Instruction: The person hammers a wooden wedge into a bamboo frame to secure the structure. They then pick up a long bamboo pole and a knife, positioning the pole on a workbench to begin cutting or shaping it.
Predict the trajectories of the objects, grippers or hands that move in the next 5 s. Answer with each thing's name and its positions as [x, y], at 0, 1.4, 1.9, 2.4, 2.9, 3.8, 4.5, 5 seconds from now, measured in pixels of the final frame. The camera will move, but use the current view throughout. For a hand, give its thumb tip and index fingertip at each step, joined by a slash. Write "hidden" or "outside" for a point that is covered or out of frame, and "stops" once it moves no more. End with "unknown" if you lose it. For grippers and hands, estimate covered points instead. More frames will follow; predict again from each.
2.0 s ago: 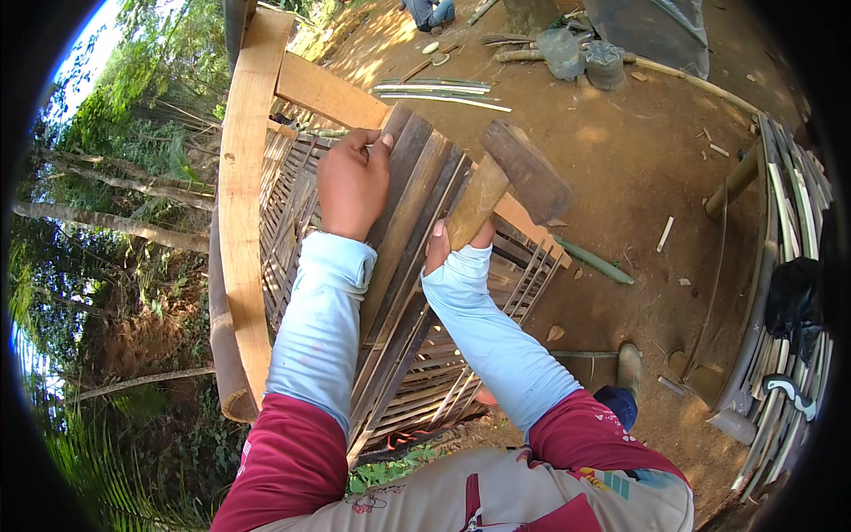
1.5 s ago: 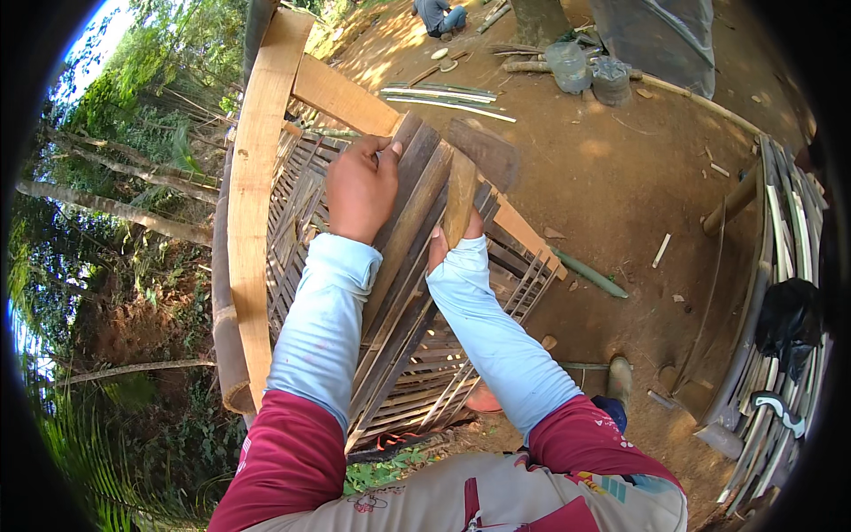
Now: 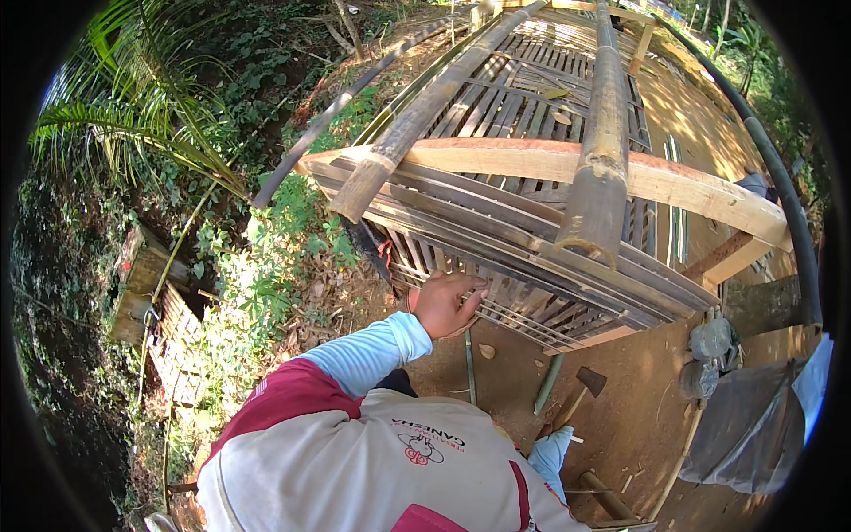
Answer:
hatchet with wooden handle: [577, 396] [411, 313] [436, 328] [429, 276] [449, 271] [457, 297] [430, 312] [421, 313]
small metal nail: hidden hidden hidden [381, 280] [371, 196] [392, 152] [398, 137] [397, 135]
left hand: [481, 295]/[482, 283] [371, 327]/[399, 327] [389, 331]/[403, 332] [380, 281]/[386, 279] [372, 195]/[366, 195] [389, 153]/[388, 147] [392, 138]/[392, 131] [393, 137]/[391, 131]
right hand: [553, 420]/[568, 408] [379, 327]/[384, 326] [400, 339]/[399, 339] [387, 279]/[386, 280] [420, 277]/[437, 266] [435, 304]/[451, 293] [414, 324]/[410, 327] [386, 343]/[395, 328]

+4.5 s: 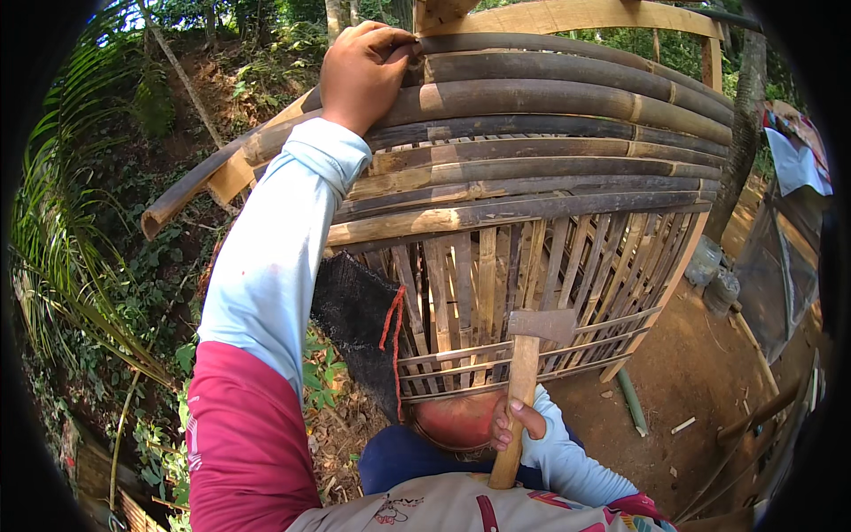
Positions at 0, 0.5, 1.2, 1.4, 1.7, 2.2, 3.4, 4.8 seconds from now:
hatchet with wooden handle: [524, 366] [508, 381] [484, 97] [469, 84] [472, 70] [465, 71] [539, 81] [484, 73]
right hand: [511, 402]/[504, 414] [479, 465]/[475, 437] [499, 203]/[510, 164] [492, 180]/[497, 137] [502, 166]/[502, 126] [499, 152]/[495, 114] [525, 168]/[542, 138] [500, 163]/[495, 119]

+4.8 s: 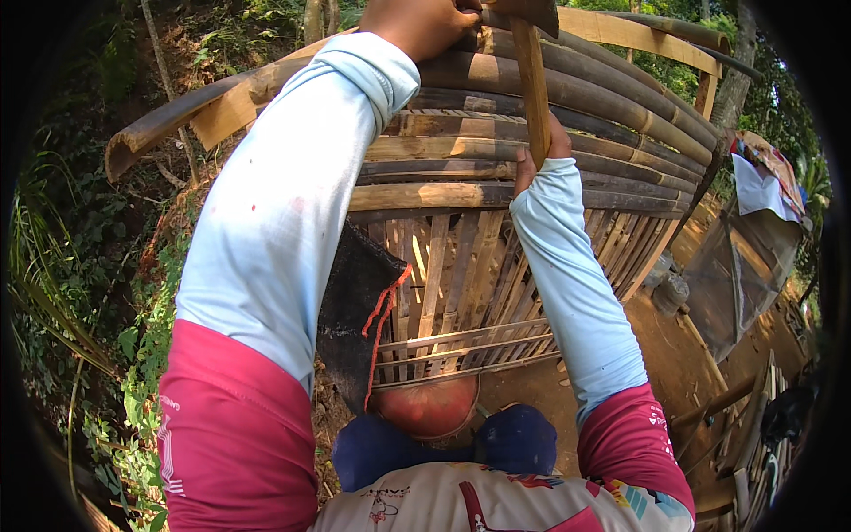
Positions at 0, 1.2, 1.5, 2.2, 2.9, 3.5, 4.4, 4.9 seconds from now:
hatchet with wooden handle: [529, 60] [516, 59] [580, 77] [568, 68] [568, 70] [576, 77] [507, 56] [534, 61]
left hand: [478, 10]/[474, 8] [466, 28]/[474, 16] [475, 34]/[485, 20] [458, 19]/[458, 15] [449, 4]/outside [469, 9]/outside stops
right hand: [523, 148]/[533, 105] [517, 149]/[527, 108] [561, 158]/[580, 127] [559, 146]/[573, 115] [562, 149]/[572, 117] [567, 149]/[578, 118] [514, 146]/[523, 109] [518, 144]/[534, 104]

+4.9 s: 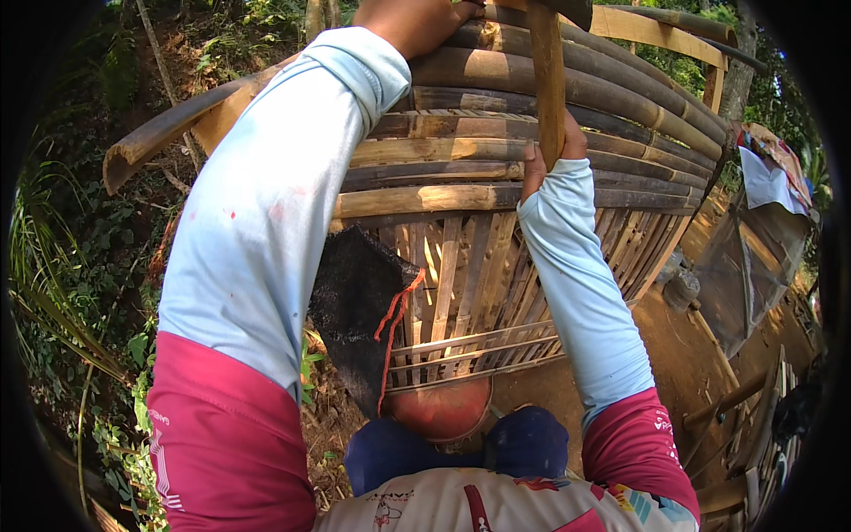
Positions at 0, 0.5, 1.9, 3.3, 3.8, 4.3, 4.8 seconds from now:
hatchet with wooden handle: [548, 56] [524, 61] [517, 56] [535, 45] [532, 46] [533, 46] [593, 47]
left hand: [472, 1]/outside outside [479, 1]/outside [487, 2]/[456, 11] [494, 4]/[460, 16] [495, 4]/[456, 18] [486, 6]/[454, 15]
right hand: [534, 142]/[550, 101] [532, 145]/[542, 106] [519, 144]/[530, 104] [531, 140]/[543, 96] [540, 137]/[559, 97] [537, 144]/[546, 100] [530, 136]/[551, 95]

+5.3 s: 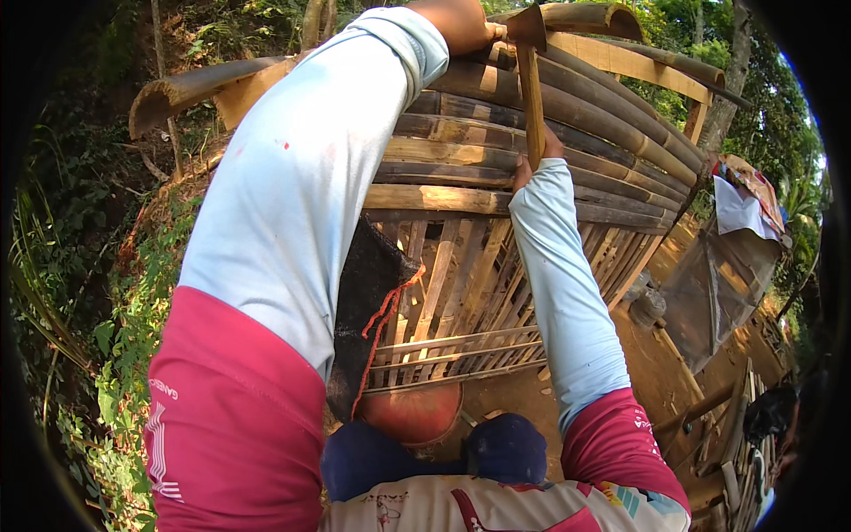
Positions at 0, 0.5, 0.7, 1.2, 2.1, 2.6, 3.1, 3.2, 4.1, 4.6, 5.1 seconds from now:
hatchet with wooden handle: [529, 74] [586, 70] [544, 79] [544, 83] [505, 70] [505, 63] [489, 60] [509, 61] [558, 67] [547, 66] [528, 69]
left hand: [503, 27]/[476, 30] [496, 21]/[467, 22] [498, 19]/[468, 23] [500, 26]/[473, 30] [477, 31]/[470, 26] [472, 31]/[463, 28] [467, 30]/[458, 28] [468, 32]/[459, 28] [485, 23]/[457, 30] [495, 22]/[468, 26] [502, 23]/[472, 25]
right hand: [527, 153]/[546, 119] [528, 148]/[552, 114] [527, 150]/[547, 115] [548, 164]/[557, 130] [549, 163]/[549, 110] [551, 152]/[546, 105] [542, 153]/[536, 110] [543, 151]/[537, 110] [537, 141]/[554, 115] [527, 139]/[550, 114] [521, 144]/[543, 121]

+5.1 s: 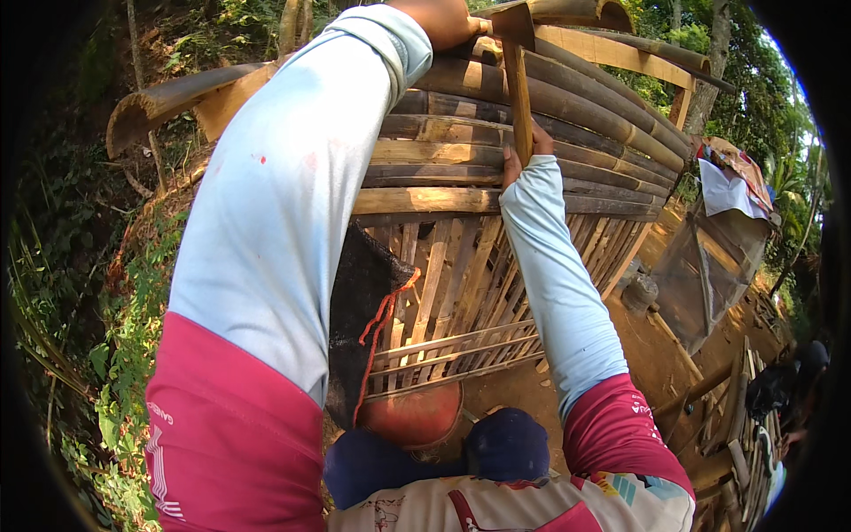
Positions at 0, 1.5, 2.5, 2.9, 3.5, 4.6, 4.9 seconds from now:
hatchet with wooden handle: [516, 72] [518, 71] [506, 66] [521, 89] [600, 440] [764, 468] [762, 449]
left hand: [488, 28]/[458, 30] [488, 27]/[451, 36] [466, 67]/[447, 23] [465, 48]/[442, 32] [429, 57]/[415, 54] [518, 403]/[509, 382] [669, 336]/[653, 332]
right hand: [512, 148]/[533, 123] [505, 145]/[525, 122] [515, 140]/[530, 111] [521, 176]/[526, 142] [592, 489]/[596, 474] [747, 494]/[756, 487] [755, 473]/[752, 475]

